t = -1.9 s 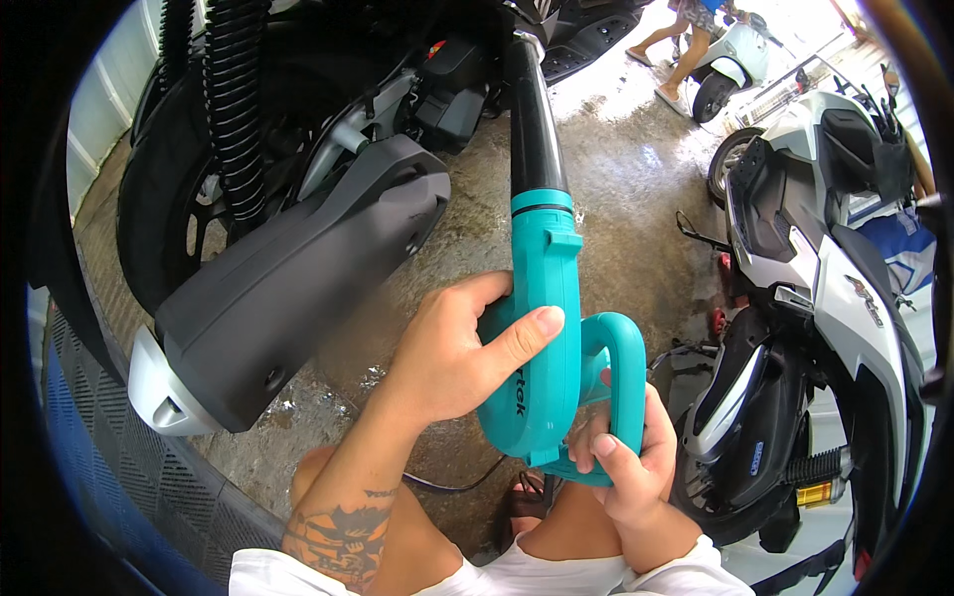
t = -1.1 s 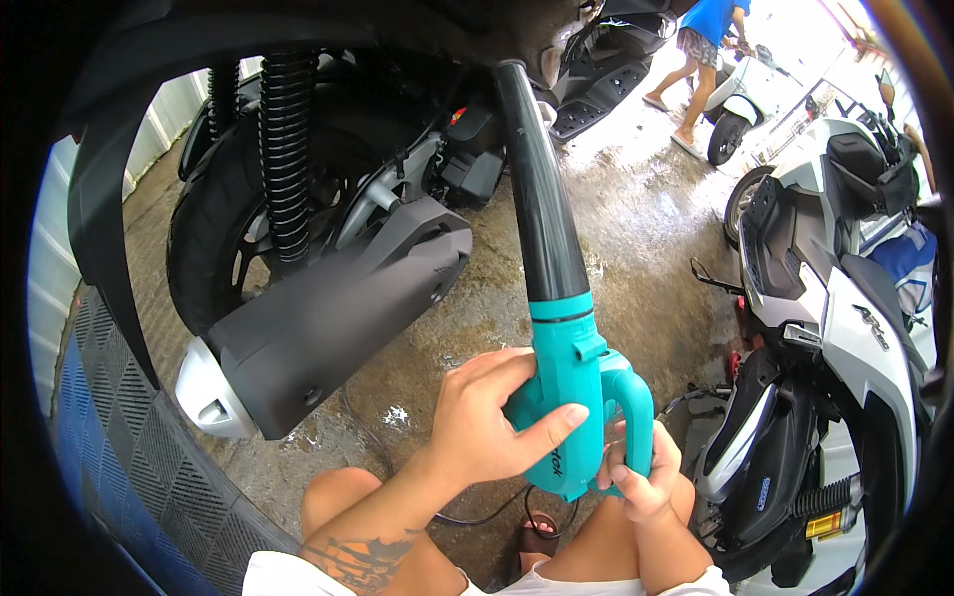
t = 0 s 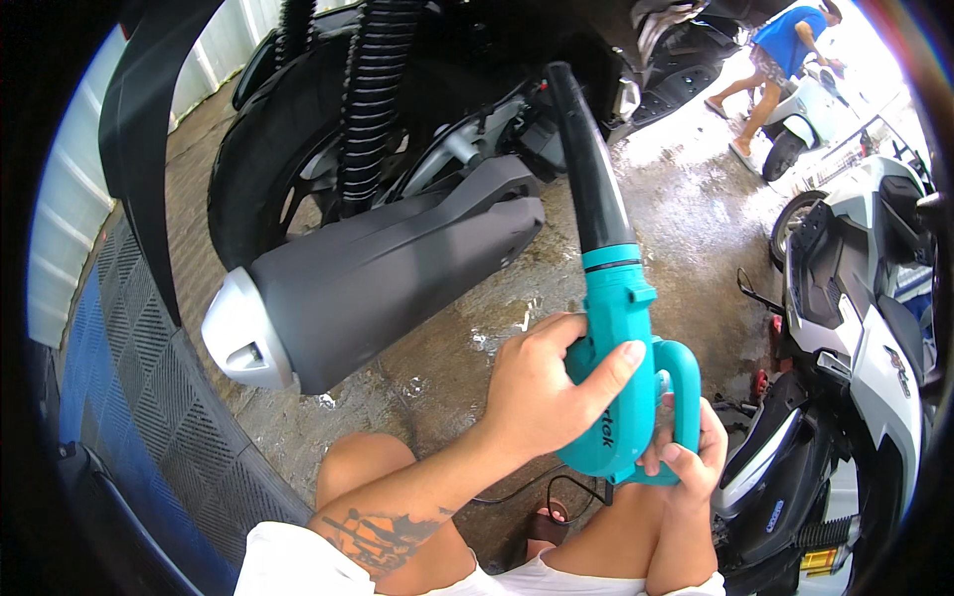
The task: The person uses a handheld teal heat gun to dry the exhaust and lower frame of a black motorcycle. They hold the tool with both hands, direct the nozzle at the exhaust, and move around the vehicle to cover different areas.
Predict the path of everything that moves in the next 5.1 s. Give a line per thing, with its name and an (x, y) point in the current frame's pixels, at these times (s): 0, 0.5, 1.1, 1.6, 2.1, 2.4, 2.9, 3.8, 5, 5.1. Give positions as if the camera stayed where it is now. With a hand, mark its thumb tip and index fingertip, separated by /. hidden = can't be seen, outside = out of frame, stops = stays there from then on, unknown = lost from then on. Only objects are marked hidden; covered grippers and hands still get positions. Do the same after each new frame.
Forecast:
teal handheld blower with black nozzle: (620, 331) (614, 344) (619, 356) (615, 381) (609, 331) (604, 323) (598, 318) (607, 313) (614, 352) (613, 353)
left hand: (639, 351)/(611, 347) (626, 369)/(588, 354) (621, 389)/(597, 357) (628, 426)/(609, 387) (621, 356)/(608, 342) (616, 345)/(602, 335) (611, 340)/(599, 332) (622, 335)/(606, 325) (624, 328)/(610, 340) (624, 328)/(608, 340)
right hand: (667, 448)/(668, 394) (663, 454)/(663, 393) (674, 450)/(667, 393) (684, 454)/(673, 401) (669, 433)/(663, 384) (666, 427)/(656, 377) (659, 425)/(652, 376) (660, 421)/(653, 375) (657, 410)/(649, 380) (656, 409)/(648, 380)

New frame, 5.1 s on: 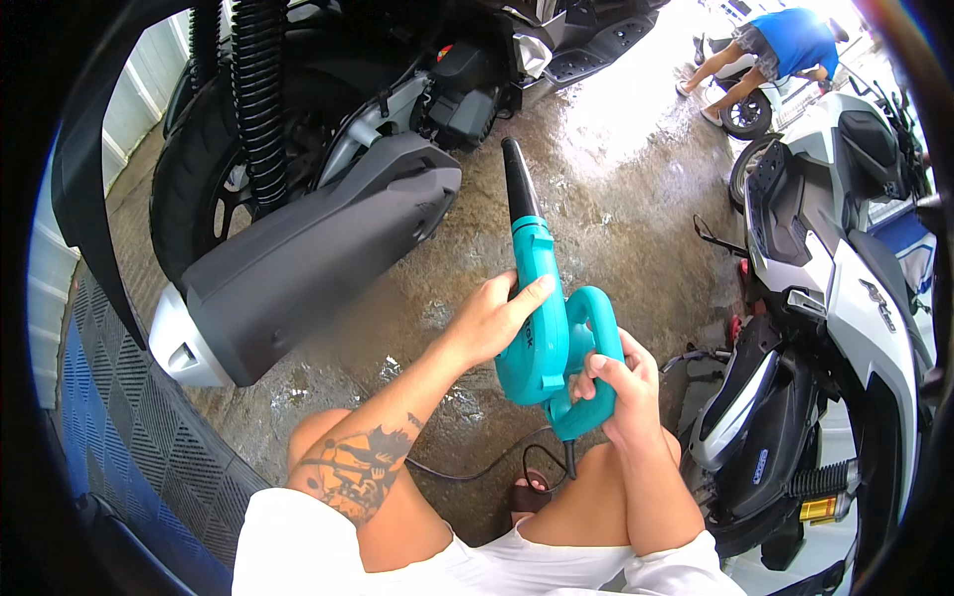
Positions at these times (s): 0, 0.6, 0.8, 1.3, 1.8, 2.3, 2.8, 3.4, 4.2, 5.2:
teal handheld blower with black nozzle: (544, 305) (532, 308) (529, 313) (541, 323) (530, 319) (544, 313) (536, 286) (532, 309) (499, 314) (543, 325)
left hand: (548, 277)/(543, 293) (531, 282)/(521, 296) (527, 288)/(518, 301) (541, 300)/(525, 311) (519, 293)/(502, 331) (535, 284)/(530, 308) (527, 249)/(532, 275) (511, 272)/(521, 294) (484, 269)/(488, 292) (511, 280)/(522, 301)
right hand: (595, 359)/(587, 329) (588, 359)/(578, 333) (588, 366)/(576, 340) (609, 386)/(594, 348) (610, 393)/(590, 352) (606, 374)/(593, 339) (585, 333)/(577, 307) (590, 348)/(577, 321) (540, 327)/(535, 320) (608, 348)/(591, 325)

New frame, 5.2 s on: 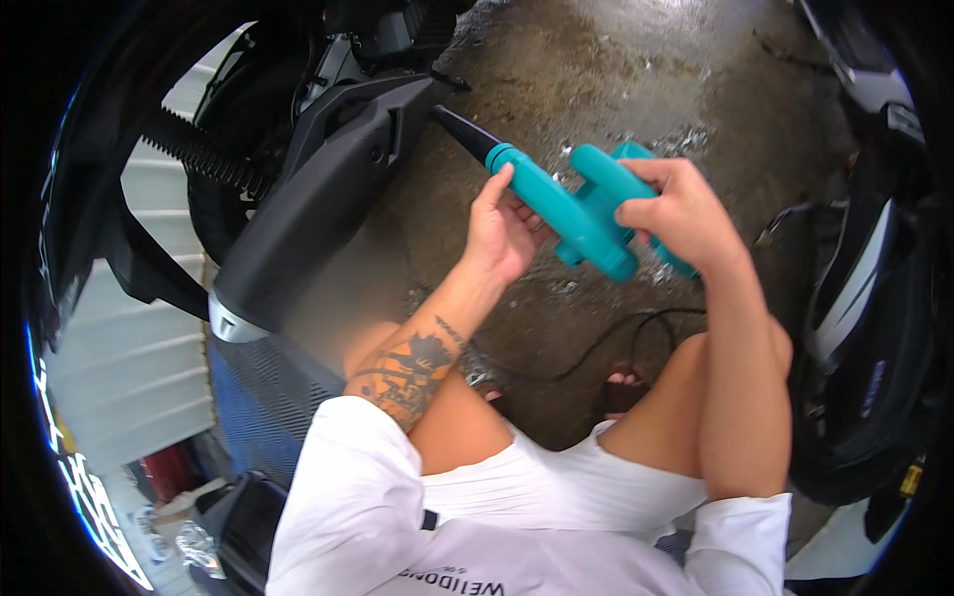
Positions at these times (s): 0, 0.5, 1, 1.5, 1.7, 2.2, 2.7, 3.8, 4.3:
teal handheld blower with black nozzle: (552, 203) (525, 263) (499, 273) (494, 259) (491, 252) (491, 256) (517, 265) (493, 275) (494, 272)
left hand: (504, 165)/(541, 181) (484, 214)/(500, 232) (449, 234)/(472, 248) (448, 213)/(473, 226) (444, 200)/(477, 208) (439, 207)/(471, 209) (446, 230)/(476, 234) (434, 245)/(460, 250) (432, 243)/(457, 243)
right hand: (624, 214)/(604, 188) (582, 247)/(558, 222) (568, 251)/(536, 229) (545, 247)/(528, 224) (512, 231)/(525, 219) (513, 239)/(524, 236) (569, 242)/(582, 248) (532, 246)/(546, 251) (543, 245)/(556, 249)

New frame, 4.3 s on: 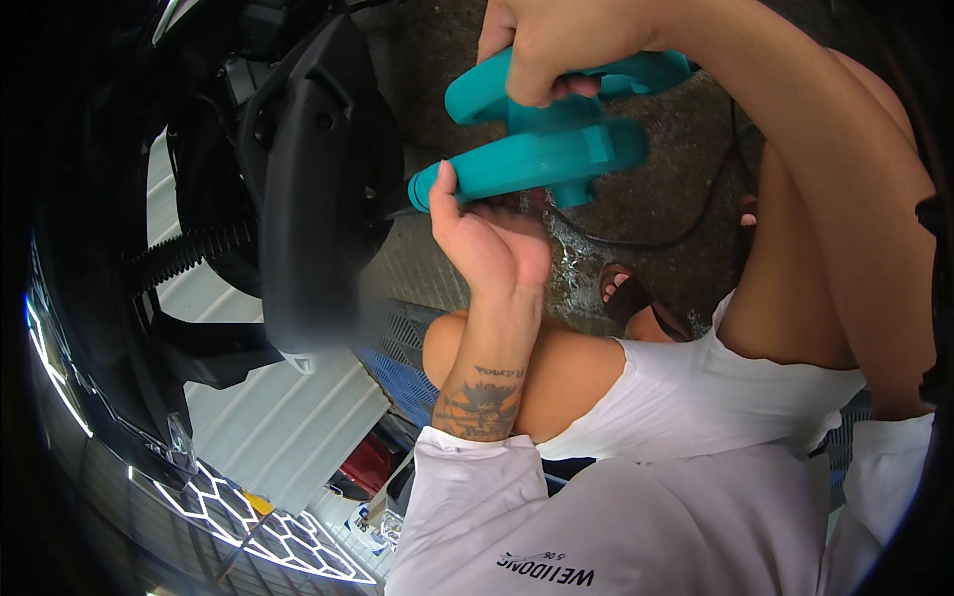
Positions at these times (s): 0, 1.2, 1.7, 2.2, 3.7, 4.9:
teal handheld blower with black nozzle: (519, 162) (508, 140) (556, 84) outside (639, 12) (512, 33)
left hand: (435, 167)/(474, 146) (435, 124)/(470, 117) (507, 78)/(536, 71) outside (589, 27)/outside (506, 112)/(446, 22)
right hand: (545, 98)/(566, 96) (527, 85)/(524, 76) (634, 18)/(614, 8) unknown

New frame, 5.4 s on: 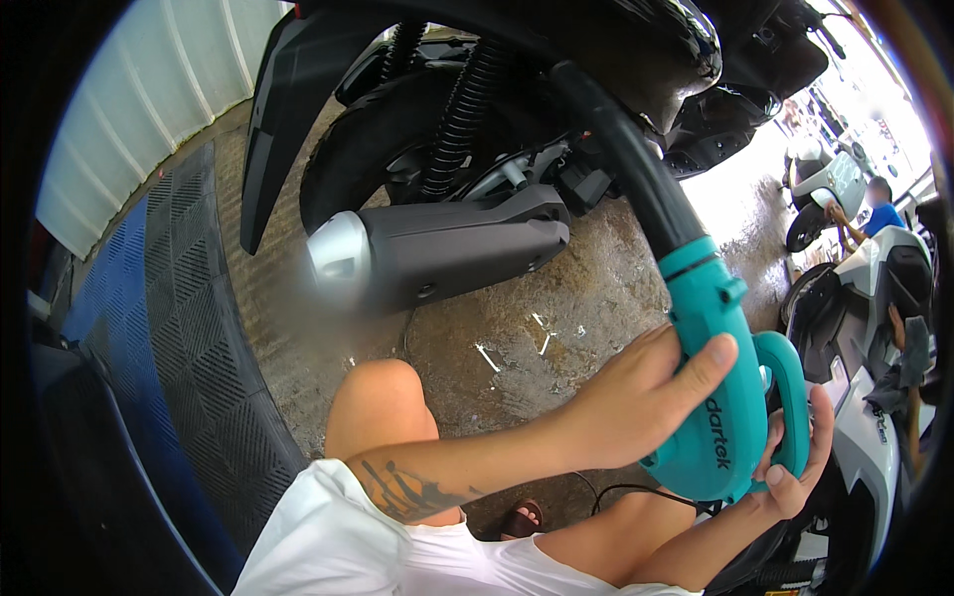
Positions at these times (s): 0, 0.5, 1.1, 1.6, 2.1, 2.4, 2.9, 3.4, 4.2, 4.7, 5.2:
teal handheld blower with black nozzle: (713, 328) (650, 387) (600, 385) (559, 352) (512, 325) (515, 317) (595, 325) (602, 308) (600, 277) (601, 277) (593, 281)
left hand: (727, 343)/(726, 346) (656, 414)/(644, 380) (559, 416)/(536, 388) (520, 381)/(500, 362) (494, 352)/(483, 341) (494, 353)/(482, 339) (581, 342)/(564, 347) (585, 328)/(569, 328) (582, 291)/(564, 292) stops
right hand: (769, 472)/(813, 379) (658, 492)/(681, 430) (599, 489)/(634, 431) (559, 471)/(595, 421) (494, 448)/(535, 423) (497, 452)/(538, 425) (585, 445)/(619, 400) (596, 420)/(619, 374) (610, 367)/(620, 318) (615, 365)/(625, 319) (615, 372)/(629, 321)

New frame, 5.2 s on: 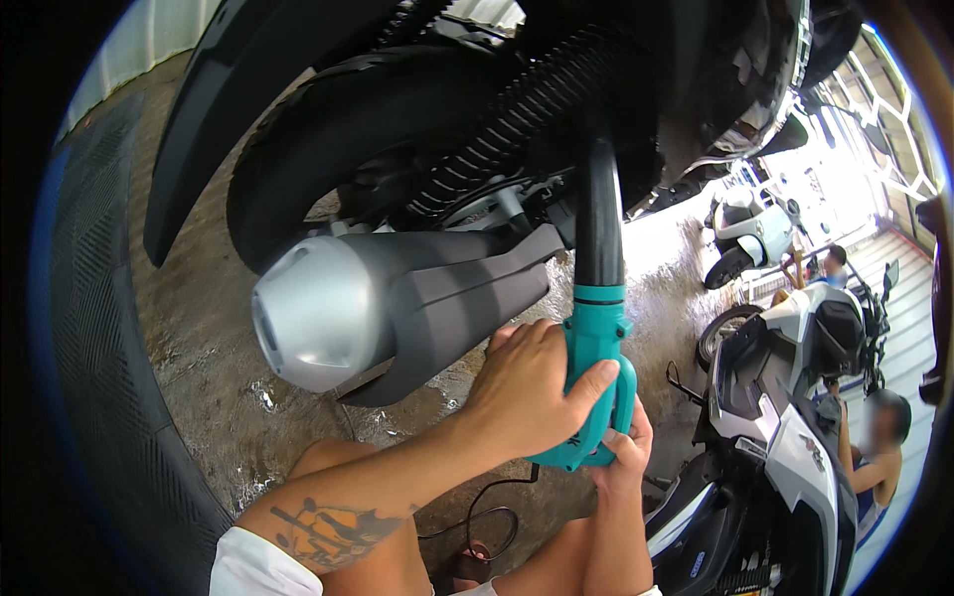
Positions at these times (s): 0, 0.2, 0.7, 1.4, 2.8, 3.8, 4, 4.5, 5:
teal handheld blower with black nozzle: (595, 343) (590, 339) (593, 344) (611, 349) (608, 337) (607, 352) (608, 358) (626, 365) (643, 368)
left hand: (608, 366)/(572, 355) (606, 354)/(578, 360) (612, 351)/(580, 369) (601, 220)/(607, 294) (606, 212)/(559, 299) (600, 232)/(570, 318) (605, 240)/(577, 321) (626, 251)/(587, 322) (621, 246)/(592, 311)
right hand: (606, 435)/(613, 379) (601, 449)/(613, 394) (607, 458)/(613, 406) (650, 501)/(715, 367) (616, 493)/(669, 428) (612, 507)/(666, 431) (609, 516)/(664, 443) (649, 513)/(695, 426) (703, 498)/(720, 408)

